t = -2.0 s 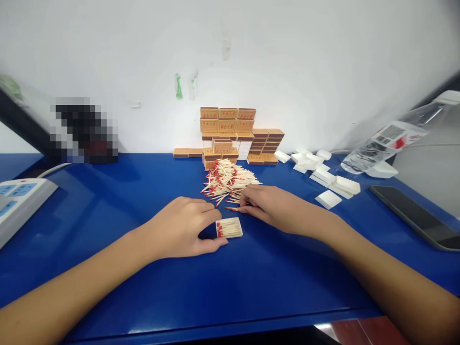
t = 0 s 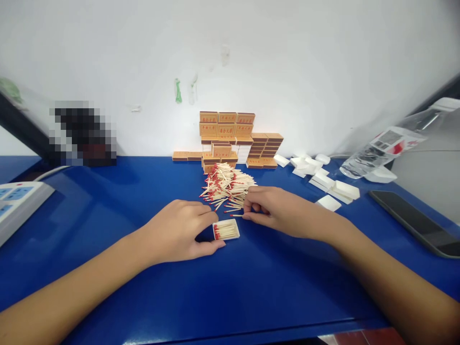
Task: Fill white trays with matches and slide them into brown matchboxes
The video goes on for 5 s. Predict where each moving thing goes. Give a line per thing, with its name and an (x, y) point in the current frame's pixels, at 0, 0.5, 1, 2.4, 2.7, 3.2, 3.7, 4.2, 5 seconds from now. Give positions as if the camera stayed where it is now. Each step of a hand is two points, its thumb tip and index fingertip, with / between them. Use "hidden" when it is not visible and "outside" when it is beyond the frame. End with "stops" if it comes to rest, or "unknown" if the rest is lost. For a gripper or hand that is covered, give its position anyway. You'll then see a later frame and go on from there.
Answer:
small bunch of red-tipped matches: (238, 215) (233, 214) (229, 222) hidden hidden hidden hidden hidden hidden
small bunch of red-tipped matches: hidden hidden hidden (240, 202) (236, 205) (242, 208) (230, 221) (232, 223) (228, 227)
right hand: (245, 215)/(252, 218) (235, 212)/(240, 215) (236, 220)/(239, 221) (248, 201)/(249, 205) (243, 206)/(248, 208) (248, 209)/(253, 213) (239, 223)/(246, 224) (241, 225)/(244, 225) (238, 221)/(230, 221)

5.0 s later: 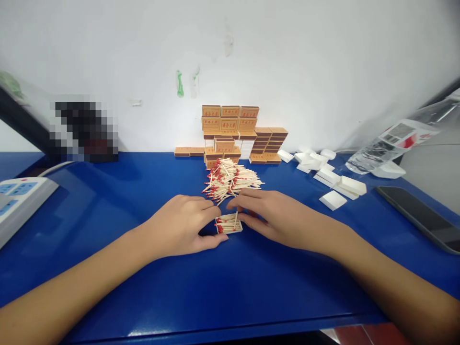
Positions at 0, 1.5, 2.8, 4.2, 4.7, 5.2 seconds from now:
right hand: (241, 217)/(232, 216) (242, 221)/(244, 224) (230, 222)/(231, 224) (232, 220)/(233, 224) (238, 216)/(237, 220) (242, 213)/(247, 217)

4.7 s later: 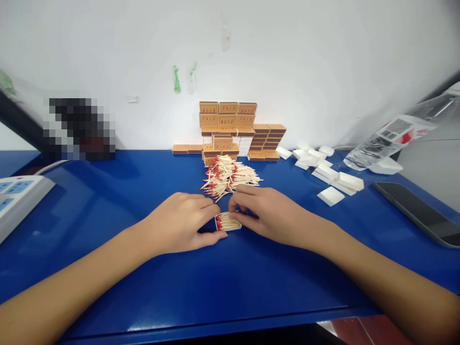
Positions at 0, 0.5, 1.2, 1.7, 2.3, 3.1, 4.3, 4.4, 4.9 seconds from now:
small bunch of red-tipped matches: hidden hidden hidden hidden hidden hidden (241, 192) (238, 195) (227, 213)
right hand: (235, 213)/(235, 216) (239, 209)/(245, 213) (235, 218)/(233, 222) (238, 213)/(233, 216) (240, 220)/(238, 228) (232, 194)/(223, 192) (243, 191)/(246, 196) (244, 193)/(246, 197) (235, 210)/(234, 210)

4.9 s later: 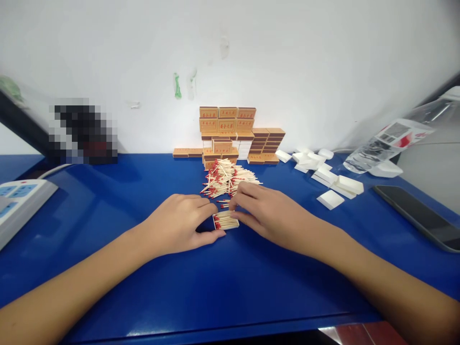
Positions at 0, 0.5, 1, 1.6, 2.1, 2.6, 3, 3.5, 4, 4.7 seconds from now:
right hand: (234, 213)/(234, 213) (229, 216)/(231, 220) (229, 223)/(230, 226) (228, 221)/(229, 224) (230, 224)/(226, 229) (230, 221)/(234, 223) (227, 224)/(229, 225) (228, 221)/(229, 224) (229, 225)/(227, 228) (228, 225)/(227, 228)

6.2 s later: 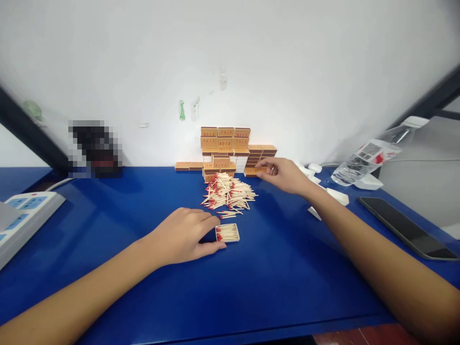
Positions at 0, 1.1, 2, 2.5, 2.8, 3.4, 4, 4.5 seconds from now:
white matchbox tray: (228, 233) (229, 231) (229, 231) (229, 231) (229, 231) (228, 232) (243, 203) (241, 197)
brown matchbox sleeve: (254, 172) (229, 202) (216, 188) (217, 189) (218, 190) (217, 193) stops
small bunch of red-tipped matches: (229, 216) (229, 216) (231, 215) (229, 228) (228, 228) hidden hidden hidden
left hand: (225, 243)/(216, 229) (225, 212)/(221, 198) (215, 199)/(208, 188) (215, 200)/(207, 188) (216, 201)/(209, 188) (215, 202)/(209, 189) (212, 206)/(214, 192) (212, 204)/(213, 187)
right hand: (258, 173)/(257, 168) (238, 204)/(231, 200) (238, 212)/(242, 216) (232, 230)/(235, 234) (231, 225)/(232, 229) (233, 234)/(231, 227) (249, 211)/(246, 197) (248, 206)/(240, 189)

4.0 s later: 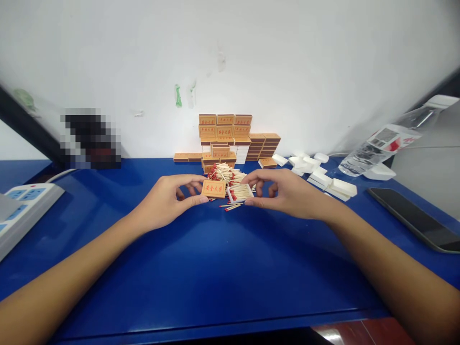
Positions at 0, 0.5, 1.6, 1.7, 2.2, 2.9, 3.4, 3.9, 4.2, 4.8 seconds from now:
white matchbox tray: (241, 194) (239, 187) (237, 180) (235, 181) hidden hidden hidden hidden hidden hidden
brown matchbox sleeve: (213, 189) (212, 186) (218, 182) (218, 184) (222, 184) (182, 167) (185, 166) (187, 152) (181, 154) (181, 154)
left hand: (209, 198)/(210, 182) (208, 194)/(209, 178) (211, 192)/(211, 176) (212, 193)/(214, 175) (219, 197)/(217, 176) (180, 173)/(176, 165) (188, 171)/(180, 164) (196, 154)/(191, 148) (186, 157)/(183, 160) (201, 187)/(196, 189)
right hand: (247, 202)/(244, 188) (245, 197)/(238, 179) (239, 189)/(240, 175) (237, 191)/(237, 176) (229, 199)/(223, 181) (237, 194)/(229, 183) (243, 189)/(236, 191) (251, 181)/(244, 183) (276, 164)/(273, 167) (280, 157)/(290, 161)

